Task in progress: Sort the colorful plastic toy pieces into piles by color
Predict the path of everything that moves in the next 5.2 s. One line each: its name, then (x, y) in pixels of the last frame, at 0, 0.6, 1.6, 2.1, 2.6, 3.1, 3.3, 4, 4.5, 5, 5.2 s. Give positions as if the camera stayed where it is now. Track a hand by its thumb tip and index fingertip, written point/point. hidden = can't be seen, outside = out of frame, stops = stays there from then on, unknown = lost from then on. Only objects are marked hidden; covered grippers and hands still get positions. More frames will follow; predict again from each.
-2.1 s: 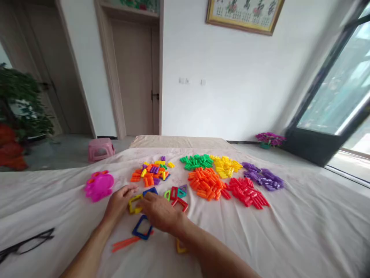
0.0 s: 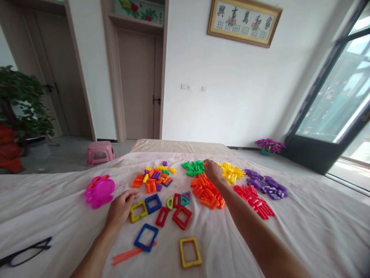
small orange block: hidden hidden hidden hidden hidden (172, 182) (181, 177) (188, 177) (188, 177) (188, 177) hidden
right hand: (206, 165)/(204, 162) (170, 180)/(170, 177) (209, 168)/(209, 171) (182, 175)/(179, 174) (171, 185)/(165, 184) (171, 184)/(170, 183) (181, 177)/(181, 177) (153, 196)/(149, 190) (167, 183)/(165, 182) (211, 173)/(209, 168) (201, 171)/(196, 168)

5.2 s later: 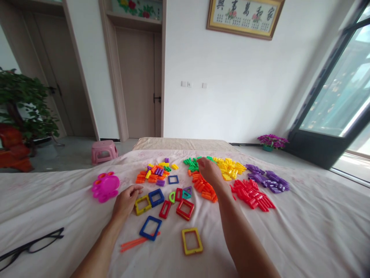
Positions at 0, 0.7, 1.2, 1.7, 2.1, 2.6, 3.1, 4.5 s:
yellow square magnetic tile: (143, 205) (142, 206) (139, 199) (137, 205) (126, 207) (134, 210) stops
blue square magnetic tile: (156, 197) (156, 197) (153, 192) (147, 207) (147, 207) (143, 203) (143, 196) (175, 194)
teal and blue magnetic tile: hidden hidden hidden (151, 198) (151, 198) (151, 198) (151, 198) (163, 185)
left hand: (138, 191)/(141, 187) (145, 203)/(145, 190) (137, 194)/(138, 191) (136, 190)/(133, 201) (125, 192)/(124, 198) (135, 208)/(138, 192) (136, 192)/(136, 195) (163, 188)/(164, 185)
right hand: (201, 166)/(197, 163) (188, 195)/(184, 194) (188, 196)/(184, 196) (188, 196)/(184, 196) (188, 196)/(184, 196) (188, 196)/(184, 196) (189, 197)/(184, 196) (183, 195)/(180, 189)

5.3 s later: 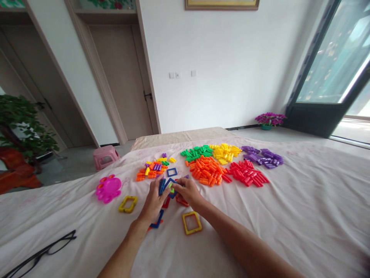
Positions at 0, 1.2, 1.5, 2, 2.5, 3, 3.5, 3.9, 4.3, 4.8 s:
blue square magnetic tile: (165, 186) (168, 190) (166, 187) (153, 186) (148, 190) stops
thin blue square magnetic tile: (172, 172) (172, 172) (172, 172) (172, 172) (172, 172) (174, 172) (150, 181) (151, 185) (149, 186) hidden
blue square magnetic tile: (157, 219) (157, 219) (157, 219) (157, 219) (157, 219) (157, 219) (157, 219) (157, 219) (153, 218) (149, 187)
left hand: (168, 187)/(165, 175) (169, 186)/(171, 183) (169, 185)/(169, 187) (155, 184)/(154, 186) (151, 183)/(148, 182) (175, 174)/(175, 170) (147, 187)/(149, 187) (151, 194)/(150, 193) (154, 209)/(154, 210) (148, 181)/(149, 183)
right hand: (171, 183)/(175, 187) (172, 185)/(169, 187) (168, 197)/(167, 176) (175, 188)/(175, 170) (186, 177)/(182, 173) (190, 176)/(185, 174) stops

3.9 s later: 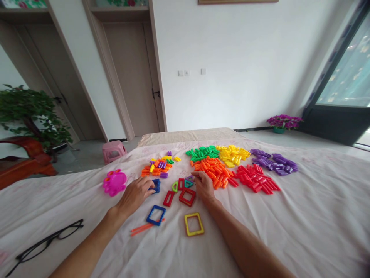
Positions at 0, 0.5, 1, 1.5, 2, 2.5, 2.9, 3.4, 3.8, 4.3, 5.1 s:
blue square magnetic tile: (156, 215) (155, 216) (153, 184) (154, 184) (150, 186) stops
yellow and red square magnetic tile: (194, 224) (194, 224) (194, 224) (194, 224) (194, 224) (194, 224) (194, 217) (171, 220) (169, 225) (172, 214) (180, 206)
red square magnetic tile: (187, 197) (187, 197) (187, 197) (187, 197) (187, 197) (177, 205) stops
left hand: (154, 192)/(154, 191) (156, 207)/(156, 208) (152, 179)/(153, 181) (155, 196)/(160, 180) (160, 215)/(160, 208) (161, 219)/(165, 218) (187, 227)/(190, 231) (168, 210)/(169, 213) (160, 215)/(161, 212) (165, 210)/(167, 209) (182, 211)/(180, 200)
right hand: (196, 179)/(191, 174) (196, 179)/(191, 175) (196, 179)/(191, 175) (195, 180)/(190, 176) (189, 182)/(186, 181) (184, 186)/(179, 185) (188, 183)/(183, 182) (191, 186)/(184, 176) (191, 186)/(184, 178) (193, 184)/(186, 177) (191, 185)/(186, 175)

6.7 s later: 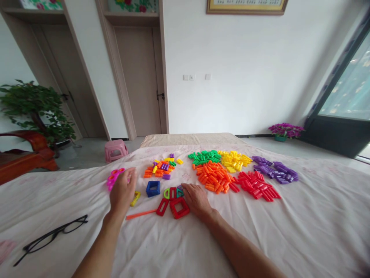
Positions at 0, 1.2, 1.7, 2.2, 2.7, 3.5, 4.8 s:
purple ridged block: (166, 177) (167, 177) (236, 160) hidden hidden hidden hidden
left hand: (135, 174)/(136, 170) (131, 184)/(134, 185) unknown
right hand: (184, 190)/(180, 187) (168, 180)/(168, 174) (234, 161)/(234, 159) (264, 167)/(261, 164) (184, 173)/(178, 169) (186, 166)/(184, 167) (168, 182)/(162, 178)

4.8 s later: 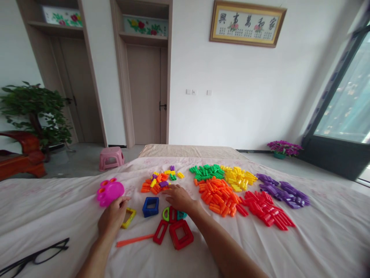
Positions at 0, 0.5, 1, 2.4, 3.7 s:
purple ridged block: (164, 185) (164, 185) (164, 185) (167, 192) hidden
orange ridged block: hidden (170, 193) (207, 178) hidden hidden
right hand: (168, 198)/(161, 194) (174, 193)/(171, 192) (211, 177)/(206, 176) (165, 201)/(165, 190) (275, 183)/(272, 175)

